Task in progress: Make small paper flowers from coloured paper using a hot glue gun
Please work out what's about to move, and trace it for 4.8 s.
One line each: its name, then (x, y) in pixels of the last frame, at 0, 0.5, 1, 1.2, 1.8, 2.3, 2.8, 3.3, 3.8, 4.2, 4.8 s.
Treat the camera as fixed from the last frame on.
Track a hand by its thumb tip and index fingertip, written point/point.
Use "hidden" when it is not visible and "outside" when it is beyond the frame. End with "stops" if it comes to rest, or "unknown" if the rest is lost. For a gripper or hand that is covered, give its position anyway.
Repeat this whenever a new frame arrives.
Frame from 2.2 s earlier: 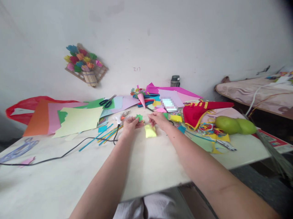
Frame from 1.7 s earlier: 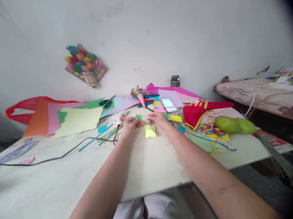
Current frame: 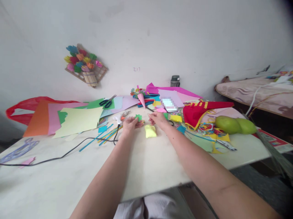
small green paper cutout: (139, 117) (138, 118) (138, 117) (137, 117) (137, 116) (136, 116) (137, 116) (137, 117) (139, 113) (141, 110) (144, 107)
left hand: (140, 117)/(138, 120) (139, 118)/(137, 120) (138, 117)/(137, 120) (138, 116)/(137, 119) (138, 116)/(136, 118) (137, 116)/(136, 119) (138, 116)/(136, 119) (138, 116)/(136, 119) (140, 112)/(138, 115) (142, 110)/(140, 112) (144, 108)/(143, 110)
right hand: (148, 114)/(150, 118) (150, 116)/(149, 118) (147, 116)/(149, 119) (150, 116)/(149, 118) (149, 117)/(149, 119) (149, 115)/(149, 120) (149, 116)/(149, 119) (148, 118)/(149, 120) (145, 114)/(148, 118) (149, 110)/(149, 112) (148, 111)/(149, 113)

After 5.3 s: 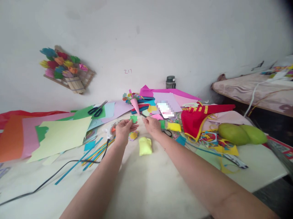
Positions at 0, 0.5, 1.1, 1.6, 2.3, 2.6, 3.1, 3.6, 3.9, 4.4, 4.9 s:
small green paper cutout: (134, 119) (109, 129) (108, 133) (110, 131) (111, 132) (111, 133) (101, 132) (93, 134) (94, 134) (88, 133) (89, 134)
left hand: (134, 119)/(131, 122) (108, 131)/(108, 133) (108, 135)/(107, 136) (110, 133)/(110, 134) (111, 135)/(110, 138) (111, 135)/(111, 137) (101, 134)/(101, 136) (93, 135)/(92, 137) (93, 136)/(93, 137) (89, 135)/(87, 137) (91, 135)/(88, 138)
right hand: (143, 119)/(145, 122) (143, 123)/(146, 125) (145, 125)/(145, 125) (144, 125)/(144, 126) (141, 125)/(139, 127) (140, 127)/(139, 126) (141, 123)/(141, 127) (141, 125)/(142, 128) (141, 122)/(142, 127) (141, 127)/(140, 127) (141, 128)/(140, 127)

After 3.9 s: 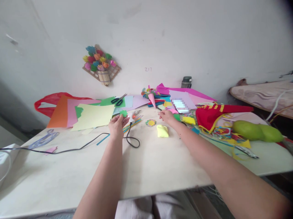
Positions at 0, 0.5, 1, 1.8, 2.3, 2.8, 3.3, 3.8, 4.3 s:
small green paper cutout: (124, 114) (119, 113) (120, 113) (124, 114) (120, 114) (117, 115) (115, 112) (130, 120) (134, 119)
white hot glue gun: (131, 117) (131, 117) (131, 117) (131, 117) (131, 117) (132, 109) (133, 102) (144, 107) (147, 106)
left hand: (124, 115)/(122, 116) (121, 114)/(118, 116) (121, 114)/(119, 116) (125, 116)/(123, 117) (121, 115)/(118, 117) (118, 117)/(116, 119) (115, 115)/(114, 116) (130, 121)/(129, 121) (135, 119)/(132, 120)
right hand: (158, 113)/(159, 117) (158, 117)/(157, 117) (157, 118)/(156, 117) (159, 115)/(158, 116) (139, 115)/(141, 115) unknown

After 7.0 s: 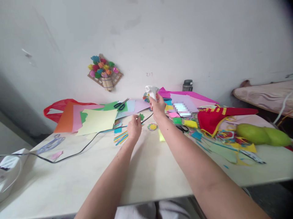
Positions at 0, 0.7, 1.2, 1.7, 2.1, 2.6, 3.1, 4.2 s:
small green paper cutout: (141, 117) (133, 116) (150, 126) (145, 121) (140, 122) (140, 116) hidden hidden
white hot glue gun: hidden (162, 92) (153, 92) (149, 92) (145, 96) (143, 98) (139, 99) (142, 100)
left hand: (139, 118)/(139, 118) (132, 116)/(132, 117) (150, 125)/(149, 127) (146, 120)/(144, 123) (141, 120)/(139, 122) (140, 116)/(140, 116) (148, 114)/(148, 112) unknown

